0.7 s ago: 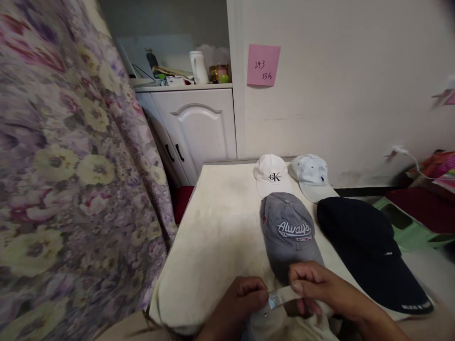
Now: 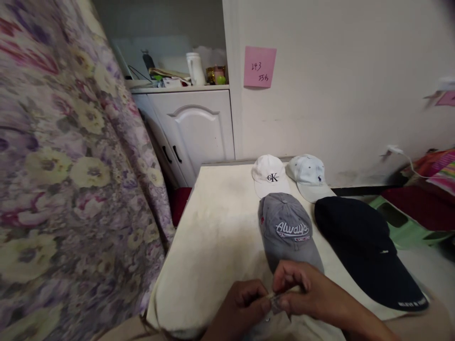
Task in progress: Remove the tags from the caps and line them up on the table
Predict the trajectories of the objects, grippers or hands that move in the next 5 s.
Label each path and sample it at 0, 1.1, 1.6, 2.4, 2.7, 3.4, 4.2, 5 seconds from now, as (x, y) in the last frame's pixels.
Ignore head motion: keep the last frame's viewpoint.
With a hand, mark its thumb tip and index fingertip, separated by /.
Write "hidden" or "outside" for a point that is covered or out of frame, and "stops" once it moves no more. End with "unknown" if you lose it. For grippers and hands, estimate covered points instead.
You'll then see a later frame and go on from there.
beige baseball cap: (284, 327) outside (349, 333) (329, 324) (333, 322) outside (314, 322) (335, 340)
left hand: (275, 302)/(266, 317) outside/(338, 324) outside/(358, 320) outside/(330, 310) (332, 338)/(331, 310) outside/(395, 284) (328, 336)/(318, 273) (352, 326)/(314, 271)
right hand: (278, 310)/(279, 296) (362, 338)/(346, 313) (382, 325)/(354, 304) (354, 329)/(346, 315) (363, 337)/(351, 318) (381, 336)/(401, 338) (329, 313)/(318, 305) (344, 327)/(327, 318)

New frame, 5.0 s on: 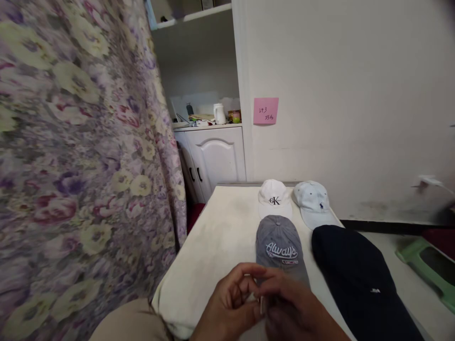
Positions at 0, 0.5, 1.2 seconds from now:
beige baseball cap: (259, 316) (262, 309) (252, 327)
left hand: (269, 307)/(265, 273) (274, 333)/(276, 281) (261, 300)/(262, 247)
right hand: (270, 312)/(256, 298) (272, 294)/(274, 302) (256, 266)/(266, 277)

